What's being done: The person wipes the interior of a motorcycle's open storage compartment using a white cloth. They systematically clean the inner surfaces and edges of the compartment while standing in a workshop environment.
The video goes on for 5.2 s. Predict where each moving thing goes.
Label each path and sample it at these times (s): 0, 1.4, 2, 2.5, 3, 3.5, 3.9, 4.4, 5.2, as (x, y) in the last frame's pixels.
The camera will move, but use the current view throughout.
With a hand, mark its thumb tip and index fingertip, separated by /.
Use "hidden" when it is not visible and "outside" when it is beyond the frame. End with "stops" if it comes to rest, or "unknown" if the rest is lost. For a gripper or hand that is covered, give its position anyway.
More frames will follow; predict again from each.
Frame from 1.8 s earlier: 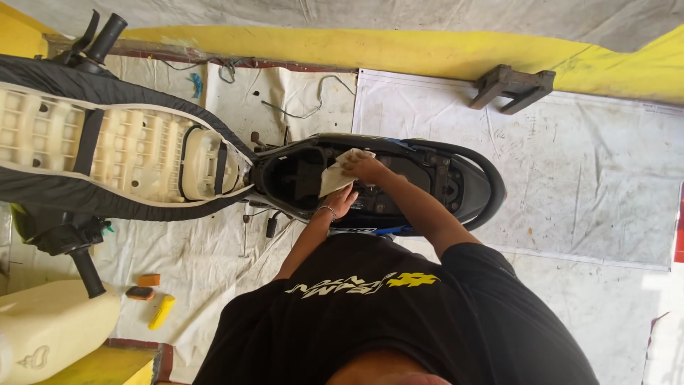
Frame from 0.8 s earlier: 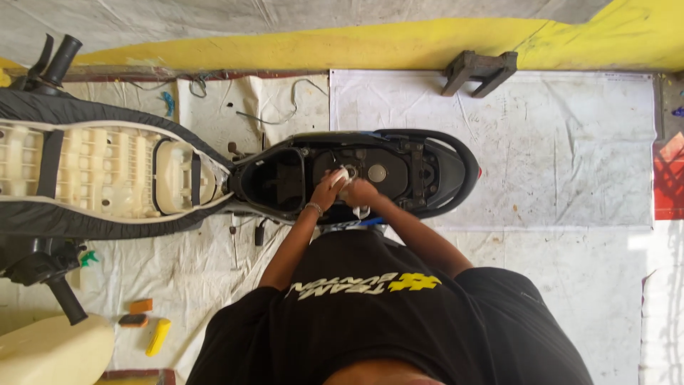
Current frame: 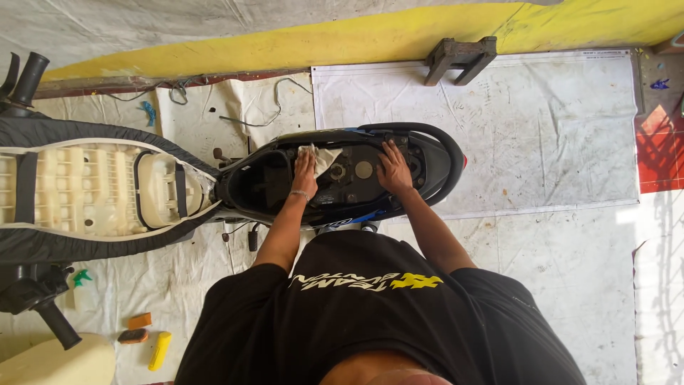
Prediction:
white cloth: (322, 159) (341, 186) (350, 164) (327, 204) (323, 147) (316, 174) (306, 177) (318, 149) (326, 181)
left hand: (310, 174)/(313, 149) (326, 192)/(328, 183) (347, 179)/(346, 158) (306, 214)/(326, 202) (314, 165)/(317, 139) (314, 190)/(306, 173) (312, 186)/(300, 168) (309, 168)/(314, 140) (322, 187)/(321, 186)

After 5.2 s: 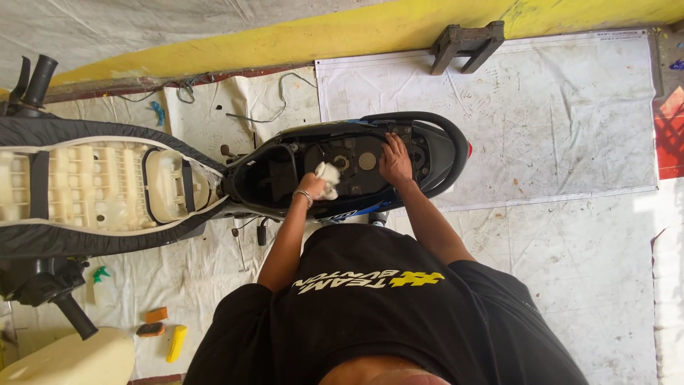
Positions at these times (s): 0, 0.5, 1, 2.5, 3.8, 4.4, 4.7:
white cloth: (328, 179) (332, 156) (349, 178) (374, 150) (373, 174) (303, 147) (350, 144)
left hand: (324, 184)/(323, 183) (328, 172)/(332, 146) (328, 176)/(334, 173) (327, 167)/(312, 152) (326, 174)/(311, 158) stops
right hand: (383, 153)/(382, 142) (386, 154)/(385, 142) (371, 159)/(378, 138) (388, 139)/(363, 131) (343, 192)/(345, 188) (316, 156)/(303, 155) (382, 154)/(358, 147)

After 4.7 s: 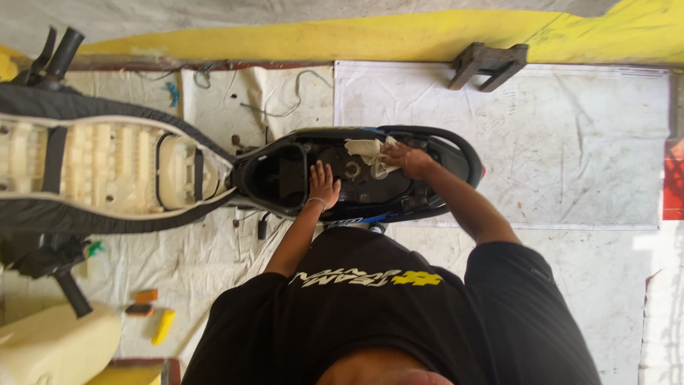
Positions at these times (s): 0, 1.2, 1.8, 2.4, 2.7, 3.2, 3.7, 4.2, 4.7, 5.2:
white cloth: (371, 154) (340, 159) (359, 201) (314, 153) (355, 156) (383, 183) (310, 153) (383, 164) (339, 160) (347, 196)
right hand: (402, 167)/(379, 158) (355, 182)/(337, 169) (382, 207)/(372, 202) (331, 175)/(315, 169) (387, 177)/(368, 163) (361, 207)/(363, 205) (328, 167)/(314, 159) (397, 191)/(390, 175) (343, 166)/(339, 156) (370, 208)/(352, 201)

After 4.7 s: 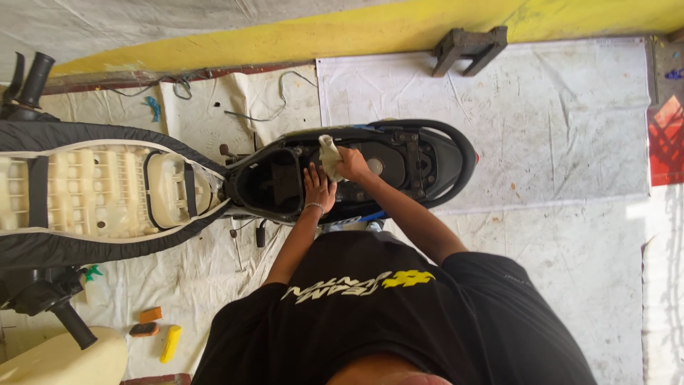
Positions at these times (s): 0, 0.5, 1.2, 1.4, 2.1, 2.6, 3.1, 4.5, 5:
white cloth: (330, 157) (342, 192) (318, 157) (328, 156) (368, 187) (317, 148) (375, 151) (378, 194) (308, 139)
right hand: (336, 163)/(331, 153) (366, 203)/(347, 197) (316, 159)/(298, 152) (331, 175)/(320, 172) (346, 200)/(349, 197) (324, 153)/(305, 144) (380, 177)/(373, 162) (395, 193)/(379, 194) (323, 149)/(313, 126)

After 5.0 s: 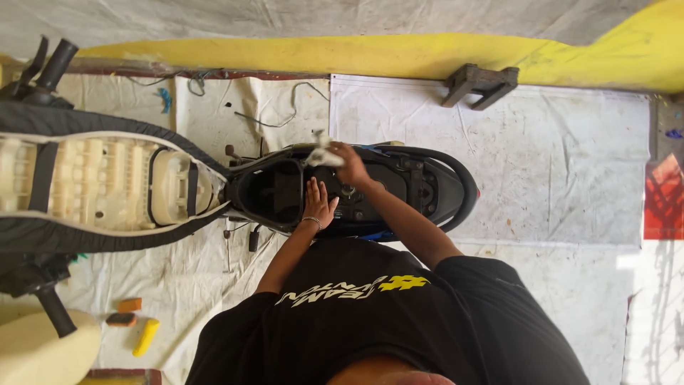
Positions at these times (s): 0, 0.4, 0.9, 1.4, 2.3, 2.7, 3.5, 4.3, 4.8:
white cloth: (323, 155) (328, 168) (384, 173) (378, 207) (338, 135) (329, 177) (327, 165) (335, 199) (333, 178)
left hand: (336, 196)/(319, 178) (335, 198)/(320, 179) (339, 195)/(323, 178) (339, 181)/(332, 171) (330, 145)/(340, 117) (326, 198)/(330, 169) (327, 181)/(322, 152) (333, 190)/(326, 166) (336, 192)/(339, 169)
right hand: (336, 166)/(329, 144) (350, 196)/(332, 190) (387, 203)/(375, 181) (346, 214)/(349, 210) (404, 195)/(403, 183) (407, 192)/(406, 181) (407, 186)/(410, 173) stops

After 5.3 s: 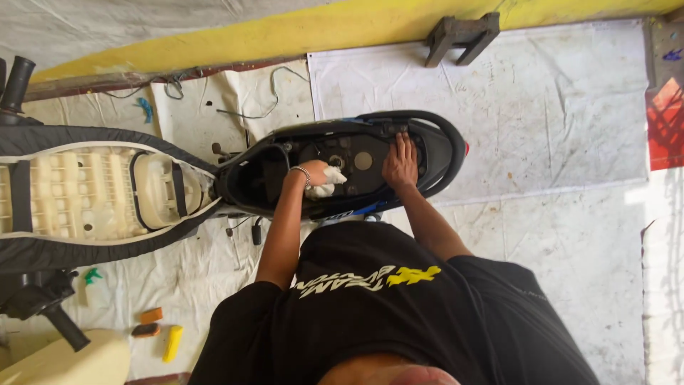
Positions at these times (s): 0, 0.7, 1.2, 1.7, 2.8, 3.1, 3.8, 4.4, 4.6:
white cloth: (328, 181) (322, 164) (335, 175) (330, 154) (319, 152) (319, 173) (393, 135) (317, 161) (310, 180)
left hand: (335, 181)/(327, 177) (319, 186)/(321, 168) (331, 178)/(336, 160) (332, 177)/(336, 153) (315, 170)/(320, 146) (318, 193)/(319, 174) (377, 146)/(399, 129) (312, 183)/(321, 161) (319, 198)/(315, 176)

